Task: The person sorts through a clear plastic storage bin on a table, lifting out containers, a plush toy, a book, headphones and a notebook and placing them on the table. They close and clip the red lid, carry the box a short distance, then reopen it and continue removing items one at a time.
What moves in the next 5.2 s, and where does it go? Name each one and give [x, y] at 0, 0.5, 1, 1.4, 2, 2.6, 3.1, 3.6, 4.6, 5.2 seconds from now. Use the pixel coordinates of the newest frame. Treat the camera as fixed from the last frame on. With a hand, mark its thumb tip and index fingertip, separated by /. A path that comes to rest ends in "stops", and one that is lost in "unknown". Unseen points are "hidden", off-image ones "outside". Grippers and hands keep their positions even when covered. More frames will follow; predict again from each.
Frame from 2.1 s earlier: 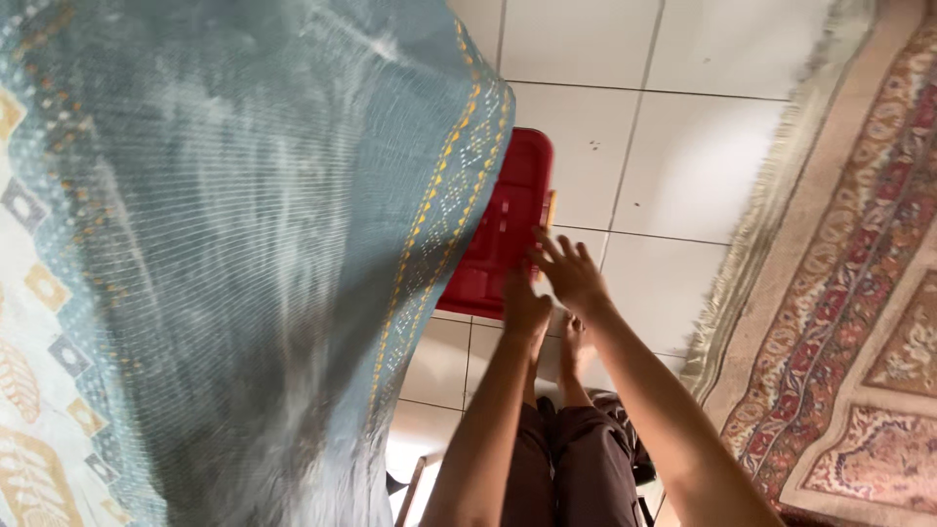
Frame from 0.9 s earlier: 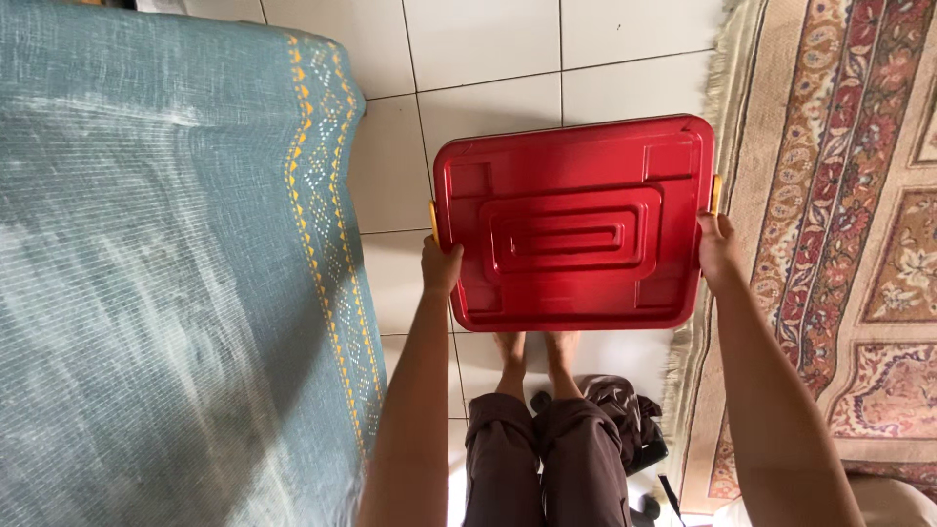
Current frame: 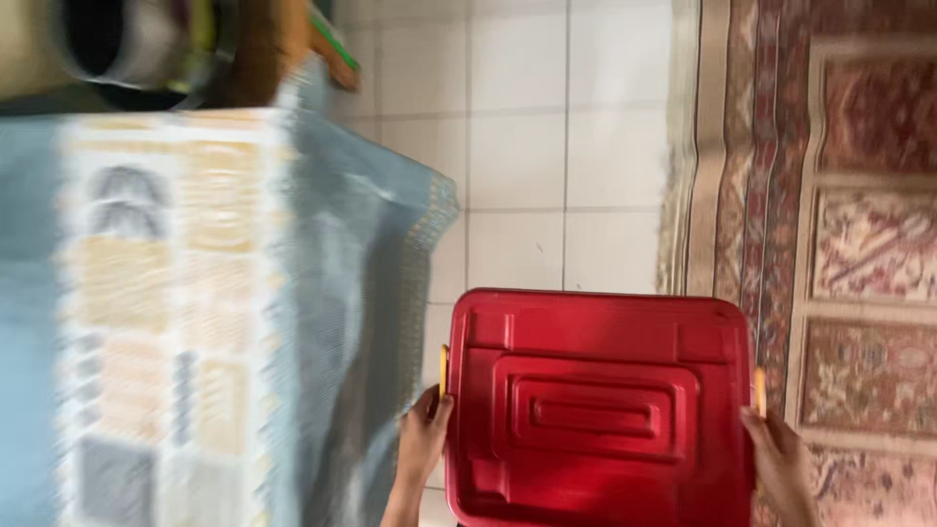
red plastic bin lid: [597, 410] [608, 384] [120, 524] outside outside outside outside stops
clear plastic storage bin: [597, 417] [612, 443] outside outside outside hidden hidden hidden hidden hidden
left hand: [447, 388]/[446, 381] outside outside outside outside outside outside outside outside outside
right hand: [745, 395]/[744, 409] outside [61, 212]/[168, 210] outside outside outside outside outside outside outside

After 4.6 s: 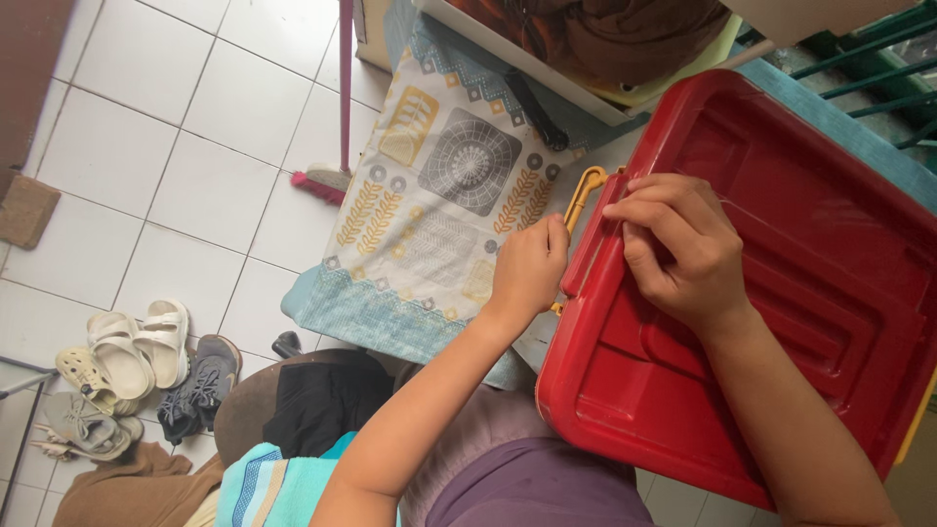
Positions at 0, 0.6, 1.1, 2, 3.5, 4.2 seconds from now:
red plastic bin lid: [754, 293] [754, 293] [754, 293] [754, 293] [754, 293] [706, 306]
left hand: [558, 220]/[558, 239] [712, 303]/[718, 244] [668, 320]/[675, 273] [854, 436]/[903, 408] [855, 450]/[911, 433] [515, 326]/[495, 282]
right hand: [630, 221]/[615, 209] [687, 237]/[685, 211] [884, 392]/[894, 375] [834, 383]/[802, 381] [755, 366]/[743, 355] [826, 460]/[809, 395]

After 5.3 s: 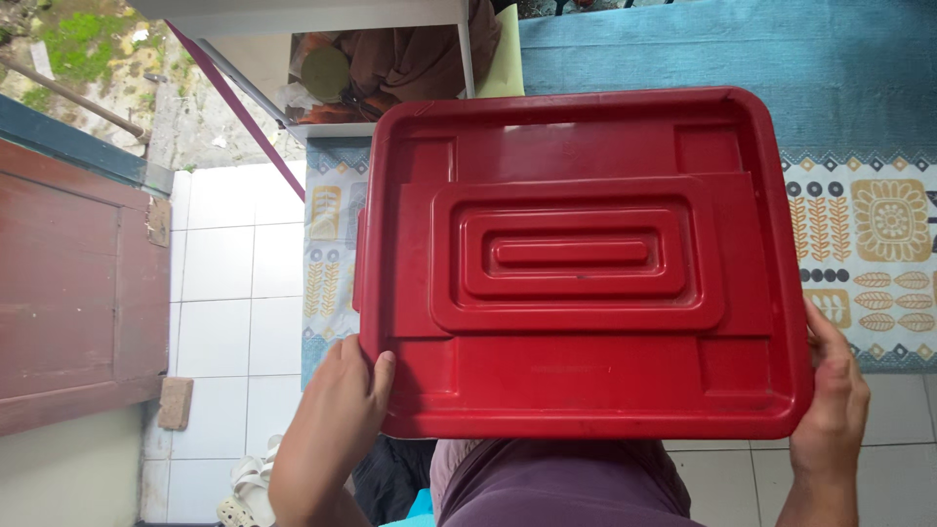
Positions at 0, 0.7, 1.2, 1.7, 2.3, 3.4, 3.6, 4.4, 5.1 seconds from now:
red plastic bin lid: [577, 259] [566, 165] [572, 6] [543, 54] [536, 54] [518, 59] stops
orange square container: hidden hidden [652, 192] [652, 192] [652, 192] [647, 205] [650, 204] [654, 187] [824, 110]
left hand: [390, 351]/[366, 357] [182, 235]/[271, 240] [256, 37]/[335, 111] [314, 57]/[368, 111] [329, 68]/[363, 84] [610, 204]/[578, 208] [617, 200]/[590, 195] [601, 150]/[574, 160] [692, 76]/[665, 98]
right hand: [828, 348]/[808, 306] outside/[933, 99] outside [747, 37]/[727, 54] [748, 56]/[736, 52] [658, 188]/[679, 147] [656, 183]/[684, 141] [723, 138]/[739, 108] [920, 202]/[927, 83]

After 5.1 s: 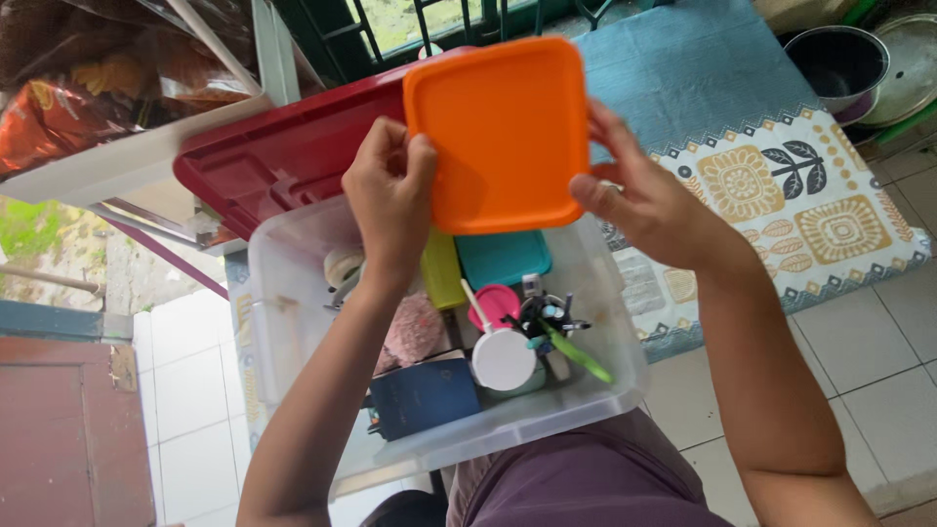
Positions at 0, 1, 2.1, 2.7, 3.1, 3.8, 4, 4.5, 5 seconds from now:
orange square container: [498, 138] [624, 108] [588, 138] stops
teal square container: [504, 256] [504, 256] [504, 256] [504, 256] [508, 243] [507, 246] [506, 245] [504, 236] [486, 224]
left hand: [420, 136]/[414, 155] [588, 107]/[550, 101] [598, 37]/[598, 29] [487, 207]/[477, 197] [493, 223]/[476, 217] [503, 224]/[478, 214] [496, 239]/[477, 223] [473, 231]/[477, 227] [460, 197]/[454, 194]
right hand: [579, 185]/[581, 96] [650, 92]/[633, 97] [655, 98]/[650, 90] [453, 175]/[464, 179] [485, 210]/[502, 203] [514, 211]/[520, 202] [513, 204]/[521, 198] [505, 182]/[526, 176] [510, 145]/[528, 150]

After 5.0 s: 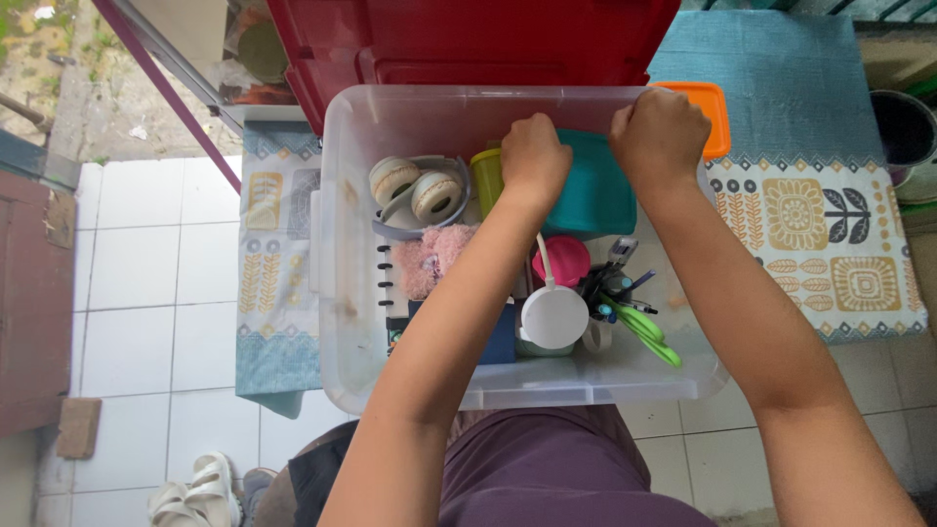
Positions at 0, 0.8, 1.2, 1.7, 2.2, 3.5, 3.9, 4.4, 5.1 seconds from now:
teal square container: [589, 183] [637, 94] [757, 62] [858, 42] [759, 67] [686, 55] [693, 62] stops
yellow lidded tumbler: [488, 181] [488, 181] [488, 181] [488, 181] [488, 181] [488, 181] [488, 181] [488, 181] [508, 204]
left hand: [556, 145]/[548, 140] [568, 63]/[550, 81] [653, 66]/outside [779, 72]/outside [750, 69]/[727, 37] [718, 44]/[733, 7] [640, 37]/[682, 9] [474, 131]/[475, 123] [496, 176]/[488, 170]
right hand: [632, 107]/[647, 119] [736, 91]/[707, 74] [809, 137]/[803, 76] [899, 103]/[890, 65] [795, 90]/[781, 67] [736, 71]/[703, 85] [830, 51]/[804, 39] [491, 161]/[497, 154] [516, 177]/[530, 176]

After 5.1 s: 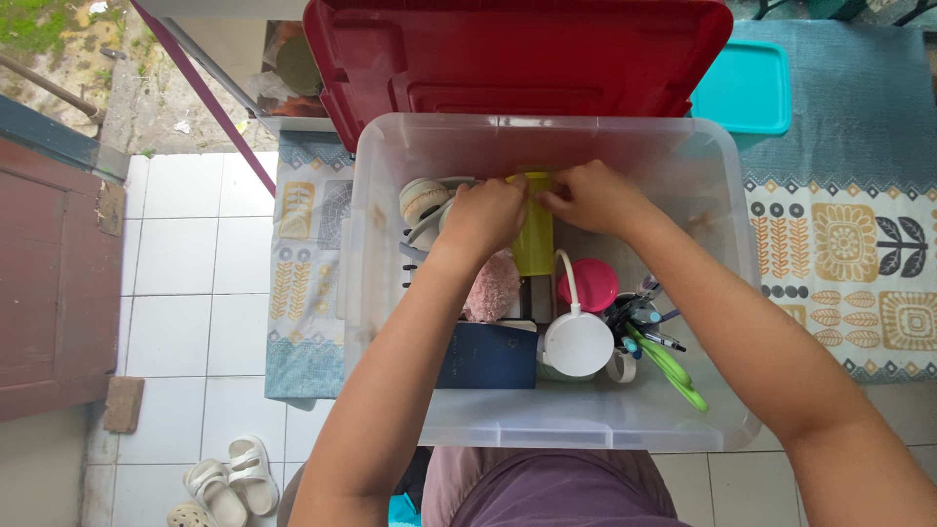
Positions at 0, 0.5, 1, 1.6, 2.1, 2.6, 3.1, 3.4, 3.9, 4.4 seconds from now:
yellow lidded tumbler: [534, 227] [532, 225] [529, 213] [544, 143] [565, 114] [586, 95] [648, 123] [787, 161] [798, 247] [801, 134]
left hand: [523, 200]/[516, 192] [527, 204]/[507, 161] [554, 168]/[501, 155] [489, 80]/[522, 138] [498, 72]/[502, 93] [582, 148]/[538, 82] [599, 187]/[584, 76] [717, 199]/[740, 92] [832, 262]/[862, 222] [791, 159]/[816, 116]
right hand: [544, 200]/[559, 198] [533, 210]/[559, 213] [541, 172]/[556, 175] [563, 155]/[564, 132] [551, 182]/[552, 115] [558, 174]/[566, 116] [675, 146]/[682, 58] [783, 212]/[815, 137] [733, 271]/[742, 240] [770, 146]/[797, 129]

